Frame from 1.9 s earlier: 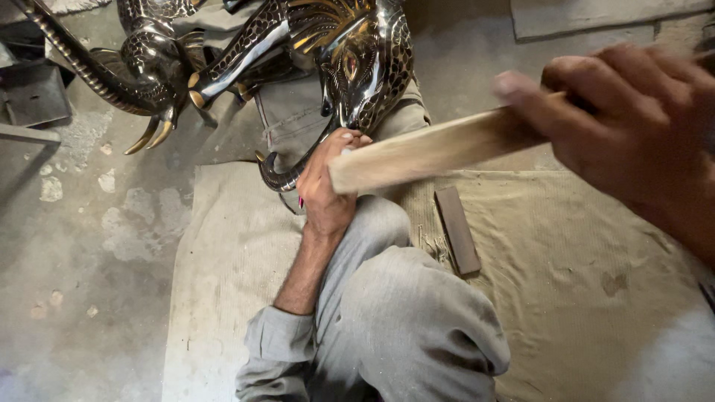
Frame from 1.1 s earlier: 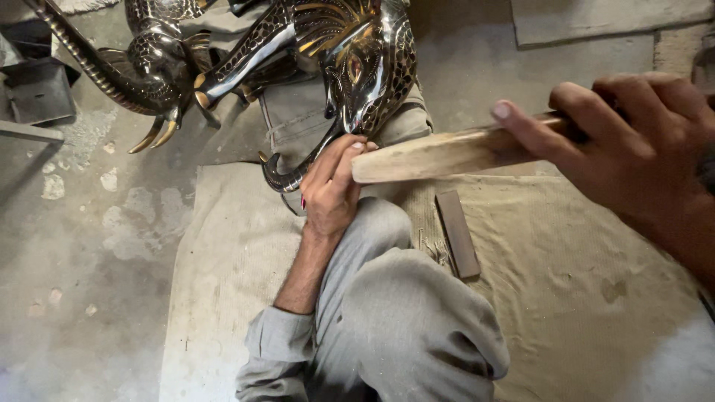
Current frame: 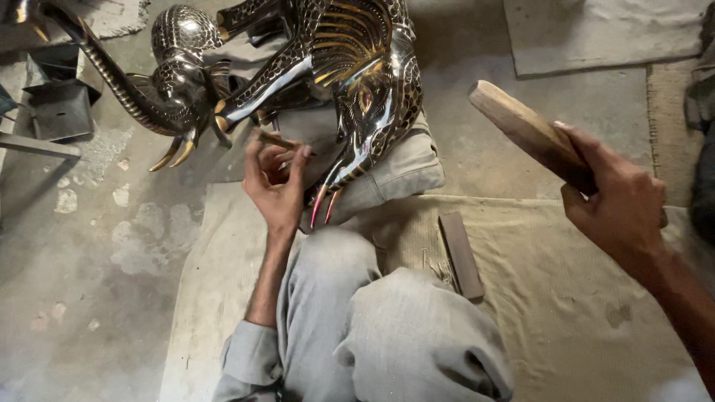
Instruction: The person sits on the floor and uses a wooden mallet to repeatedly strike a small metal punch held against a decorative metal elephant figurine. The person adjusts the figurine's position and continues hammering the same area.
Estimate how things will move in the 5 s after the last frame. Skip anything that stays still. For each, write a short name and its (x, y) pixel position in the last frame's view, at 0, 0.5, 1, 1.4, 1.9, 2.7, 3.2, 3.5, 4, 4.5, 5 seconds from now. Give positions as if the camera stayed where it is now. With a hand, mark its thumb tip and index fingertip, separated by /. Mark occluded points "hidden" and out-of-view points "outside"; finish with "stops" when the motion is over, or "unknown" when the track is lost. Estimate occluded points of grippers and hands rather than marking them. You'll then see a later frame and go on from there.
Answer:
flat wooden mallet: (564, 154) (532, 145) (540, 133) (548, 119) (574, 66) (579, 45) (569, 68) (571, 66) (570, 68) (568, 82) (567, 91)
small metal punch: (286, 144) (288, 139) (365, 78) (389, 70) (389, 67) (387, 75) (390, 81) (391, 83) (388, 84) (389, 92) (389, 100)
left hand: (298, 149)/(265, 134) (313, 151)/(282, 132) (383, 103)/(364, 65) (399, 97)/(382, 52) (391, 95)/(379, 53) (390, 98)/(380, 59) (392, 103)/(379, 62) (391, 104)/(379, 65) (391, 108)/(380, 72) (390, 114)/(378, 78) (391, 116)/(377, 81)
right hand: (571, 185)/(567, 123) (536, 175)/(528, 113) (545, 170)/(553, 106) (563, 151)/(560, 93) (590, 104)/(594, 40) (603, 81)/(587, 10) (608, 92)/(592, 28) (602, 84)/(583, 22) (604, 95)/(585, 31) (598, 106)/(584, 39) (583, 102)/(571, 57)

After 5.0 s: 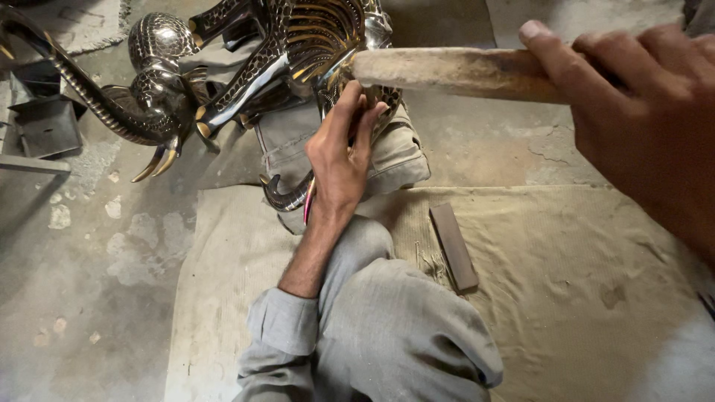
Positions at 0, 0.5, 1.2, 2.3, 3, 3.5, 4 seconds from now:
flat wooden mallet: (542, 76) (539, 81) (534, 97) (527, 107) stops
small metal punch: (370, 96) (368, 101) hidden (368, 110) stops
left hand: (373, 111)/(357, 78) (373, 113)/(358, 83) (368, 118)/(357, 88) (361, 123)/(358, 93) stops
right hand: (559, 86)/(542, 42) (568, 90)/(543, 40) (556, 91)/(528, 59) (542, 108)/(526, 79) (538, 113)/(520, 86) (534, 102)/(519, 77) (529, 106)/(516, 74)

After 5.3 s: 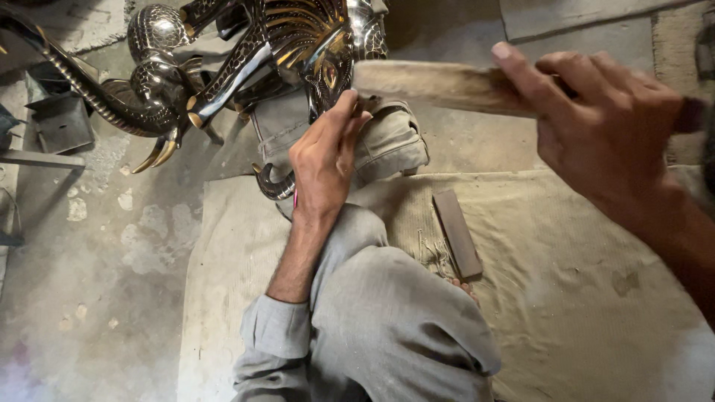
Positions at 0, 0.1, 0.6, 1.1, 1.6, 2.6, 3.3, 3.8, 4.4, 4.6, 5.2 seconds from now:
flat wooden mallet: (525, 95) (521, 92) (520, 103) (515, 113) (508, 113) (506, 120) (508, 123) (505, 132) (499, 146) (503, 153) (521, 170)
small metal punch: (361, 104) (363, 100) hidden hidden hidden (372, 127) (378, 137) (377, 137) (381, 144) (383, 148) (239, 184)
left hand: (357, 121)/(351, 89) (358, 119)/(350, 89) (357, 124)/(352, 92) (355, 129)/(357, 98) (360, 132)/(358, 102) (351, 143)/(358, 115) (352, 147)/(368, 119) (355, 148)/(372, 122) (355, 158)/(373, 128) (355, 161)/(375, 129) (266, 170)/(242, 171)
right hand: (529, 95)/(511, 59) (524, 93)/(513, 50) (523, 100)/(508, 62) (524, 101)/(503, 82) (521, 104)/(501, 85) (521, 106)/(508, 85) (523, 116)/(508, 98) (525, 120)/(513, 104) (520, 128)/(512, 116) (518, 134)/(515, 124) (513, 197)/(523, 169)

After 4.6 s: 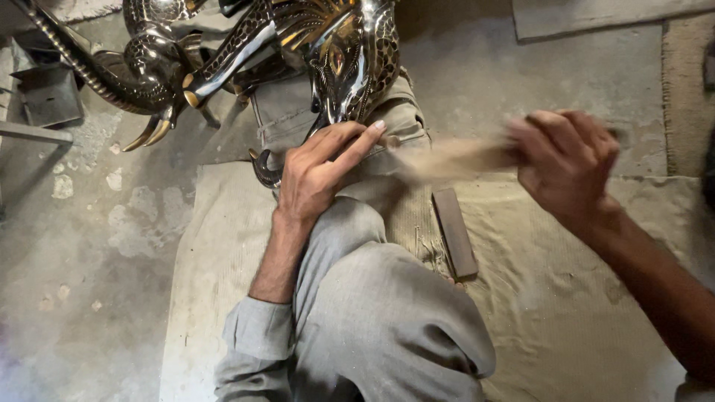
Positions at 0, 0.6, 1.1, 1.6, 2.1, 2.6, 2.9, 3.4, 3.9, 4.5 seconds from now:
flat wooden mallet: (506, 154) (520, 172) (495, 214) (413, 232) stops
small metal punch: (385, 142) (234, 170) (270, 204) (305, 162) (314, 154) (345, 94) (372, 40) outside (324, 45) (327, 23)
large metal elephant figurine with red tusks: (309, 21) (309, 21) (309, 21) (311, 8) (312, 7) (297, 43) (316, 50) (366, 59) (353, 44) (339, 44)
left hand: (356, 154)/(379, 121) (263, 157)/(238, 157) (264, 177)/(273, 169) (318, 157)/(320, 177) (337, 146)/(334, 151) outside outside outside (359, 22)/(358, 13) (372, 22)/outside
right hand: (522, 135)/(520, 125) (511, 199)/(522, 172) (483, 220)/(484, 200) outside (332, 27)/outside outside (347, 22)/outside outside (458, 113)/(470, 95) (452, 147)/(440, 134)

